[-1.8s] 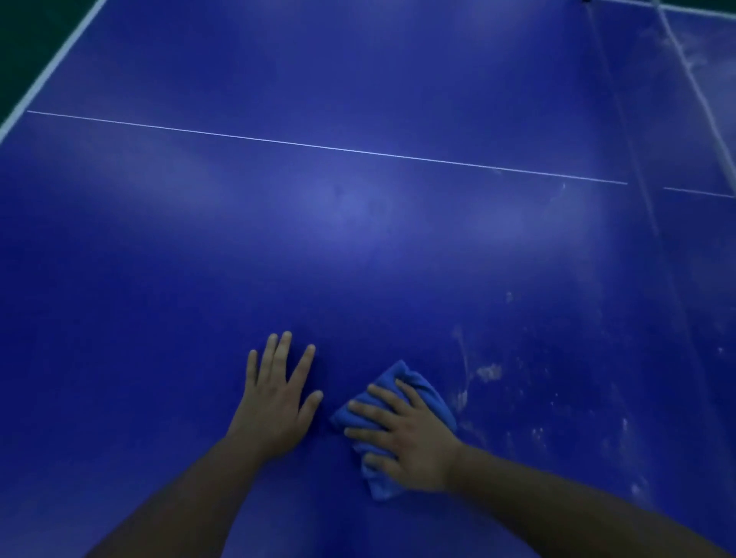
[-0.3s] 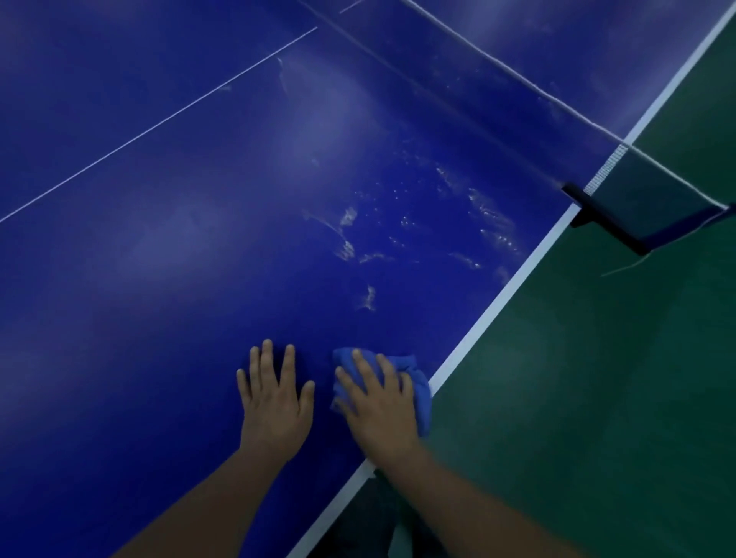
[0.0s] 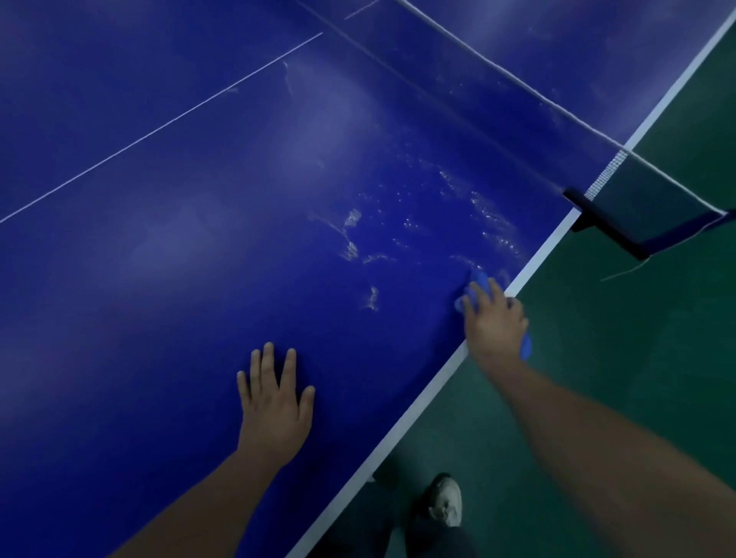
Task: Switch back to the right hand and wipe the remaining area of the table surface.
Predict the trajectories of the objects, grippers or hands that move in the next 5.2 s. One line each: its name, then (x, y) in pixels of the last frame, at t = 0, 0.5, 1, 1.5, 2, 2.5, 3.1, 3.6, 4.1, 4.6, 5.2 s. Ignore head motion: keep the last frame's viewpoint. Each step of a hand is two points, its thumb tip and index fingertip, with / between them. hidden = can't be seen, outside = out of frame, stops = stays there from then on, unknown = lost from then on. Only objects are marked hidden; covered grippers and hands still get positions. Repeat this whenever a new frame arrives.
blue cleaning cloth: (492, 313) (367, 357) (376, 289) (358, 192) (306, 168) (289, 182) (283, 140) (272, 95) (318, 34) (325, 61) (342, 58)
left hand: (308, 385)/(286, 350) (297, 390)/(271, 361) (300, 336)/(269, 320) (297, 317)/(262, 309) (263, 259)/(220, 256) (243, 218)/(206, 214) (226, 166)/(186, 163) (235, 141)/(194, 135) (235, 140)/(193, 130) (252, 126)/(217, 122) (256, 126)/(220, 118)
right hand: (469, 298)/(474, 284) (337, 382)/(328, 354) (351, 303)/(340, 289) (329, 199)/(327, 186) (275, 176)/(270, 165) (261, 195)/(255, 186) (253, 139)/(255, 130) (244, 85)/(249, 74) (291, 34)/(296, 30) (302, 58)/(297, 55) (320, 60)/(316, 58)

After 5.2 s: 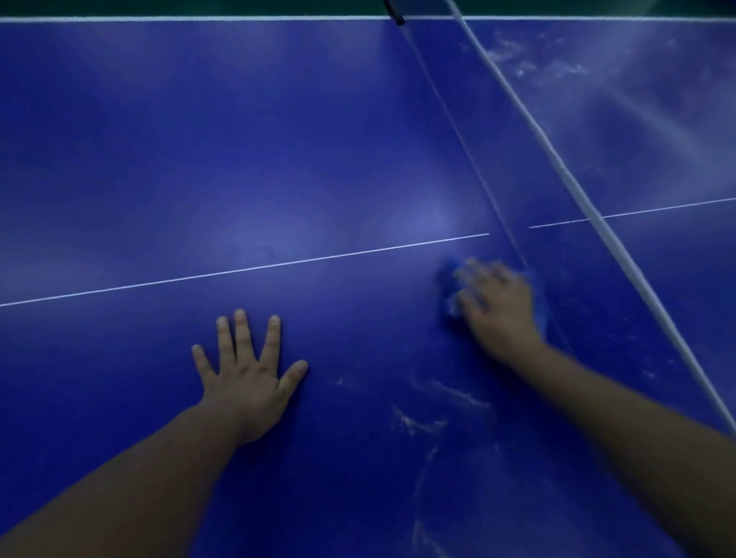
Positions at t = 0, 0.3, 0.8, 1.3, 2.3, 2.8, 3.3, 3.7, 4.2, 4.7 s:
blue cleaning cloth: (495, 299) (437, 269) (388, 273) (354, 390) outside outside outside outside outside outside
left hand: (306, 361)/(272, 314) (294, 358)/(269, 314) (293, 362)/(271, 315) (223, 518)/(191, 450) outside outside outside outside outside outside
right hand: (461, 289)/(459, 272) (400, 269)/(399, 254) (348, 273)/(345, 255) (315, 403)/(304, 382) outside outside outside outside outside outside

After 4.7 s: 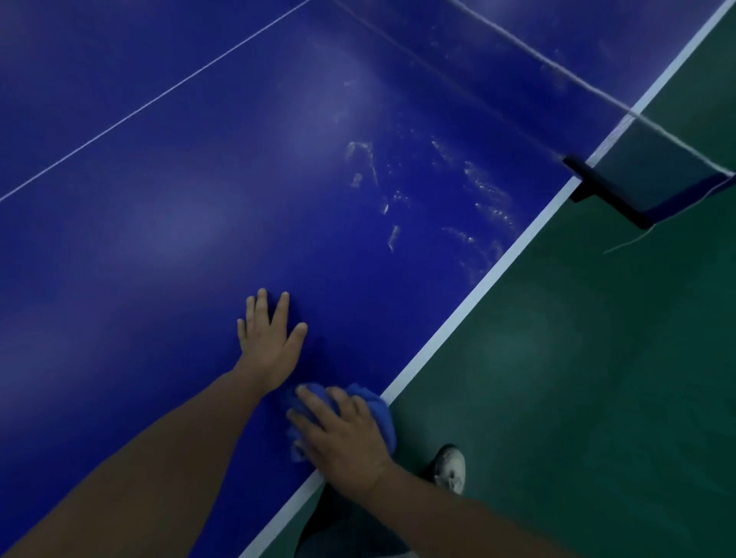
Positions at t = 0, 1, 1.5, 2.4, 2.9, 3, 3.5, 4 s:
blue cleaning cloth: (342, 422) (369, 328) (369, 359) (450, 215) (373, 178) (394, 161) (368, 132) (348, 111)
left hand: (304, 323)/(282, 291) (262, 442)/(246, 411) (306, 397)/(293, 378) (333, 289)/(312, 273) (313, 245)/(288, 235) (315, 238)/(291, 227) (298, 198)/(277, 191) (293, 141)/(250, 133)
right hand: (305, 449)/(299, 420) (337, 344)/(332, 325) (334, 378)/(335, 358) (421, 206)/(424, 194) (343, 173)/(340, 154) (366, 157)/(369, 142) (339, 126)/(341, 113) (320, 103)/(325, 93)

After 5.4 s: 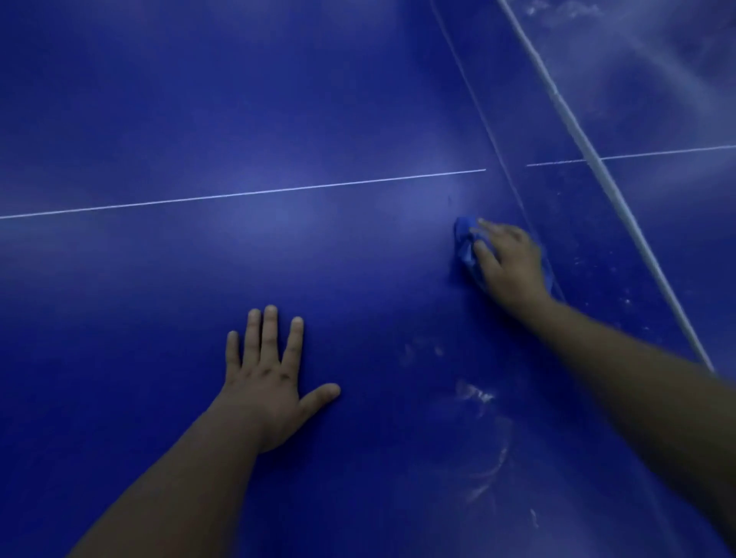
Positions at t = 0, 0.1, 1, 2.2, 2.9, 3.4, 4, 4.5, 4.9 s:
blue cleaning cloth: (503, 255) (487, 233) (411, 475) outside outside outside outside outside (474, 554)
left hand: (342, 385)/(293, 316) (340, 385)/(294, 315) (306, 421)/(286, 337) outside outside outside outside outside/(337, 519) (363, 437)/(359, 370)
right hand: (478, 240)/(475, 229) (454, 221)/(453, 210) (388, 520)/(359, 496) outside outside outside outside outside (431, 521)/(471, 499)

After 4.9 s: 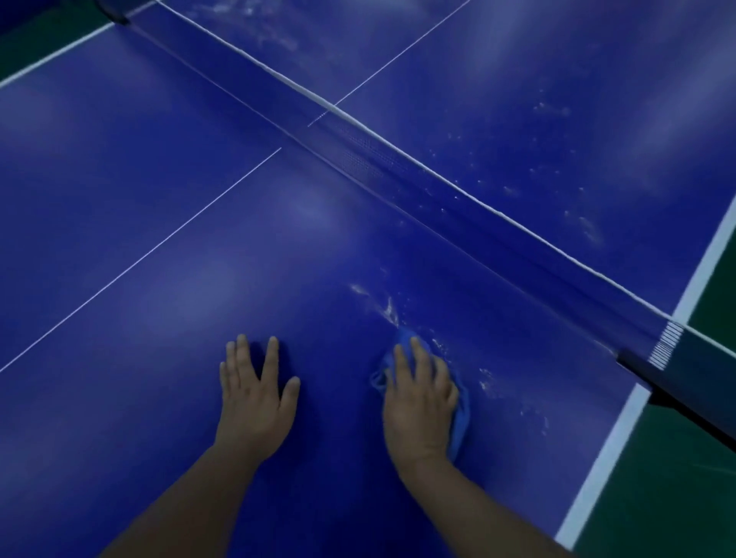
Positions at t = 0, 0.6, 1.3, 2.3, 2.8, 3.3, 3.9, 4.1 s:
blue cleaning cloth: (422, 391) (353, 272) (375, 282) (310, 165) (328, 295) (367, 315) (656, 512) (644, 551)
left hand: (295, 374)/(268, 337) (284, 323)/(259, 296) (284, 323)/(259, 297) (282, 322)/(260, 296) (281, 324)/(257, 297) (304, 397)/(288, 359) outside/(407, 488) outside/(403, 500)
right hand: (385, 393)/(401, 361) (329, 265)/(323, 258) (361, 290)/(348, 284) (283, 162)/(287, 152) (321, 324)/(303, 322) (348, 341)/(335, 331) (609, 493)/(602, 463) (615, 520)/(620, 501)

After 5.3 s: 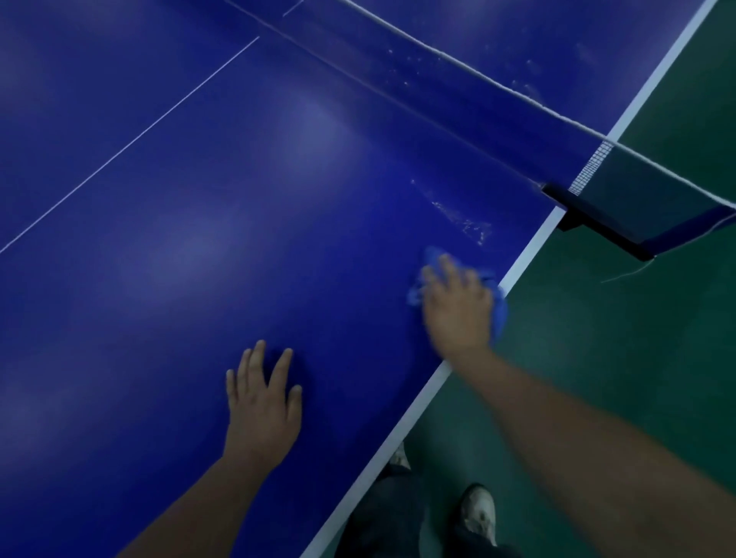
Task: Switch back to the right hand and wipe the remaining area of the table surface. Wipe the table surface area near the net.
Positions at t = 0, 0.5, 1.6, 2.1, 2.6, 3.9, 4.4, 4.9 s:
blue cleaning cloth: (458, 295) (385, 318) (464, 258) (383, 188) (335, 119) (575, 310) outside outside
left hand: (293, 382)/(283, 351) (336, 265)/(324, 237) (350, 246)/(323, 218) (330, 196)/(310, 183) (349, 193)/(301, 155) (427, 305)/(416, 273) (727, 369)/(693, 336) outside
right hand: (432, 292)/(430, 273) (351, 318)/(354, 299) (441, 248)/(444, 236) (349, 187)/(350, 175) (306, 118)/(308, 89) (561, 279)/(560, 262) outside outside

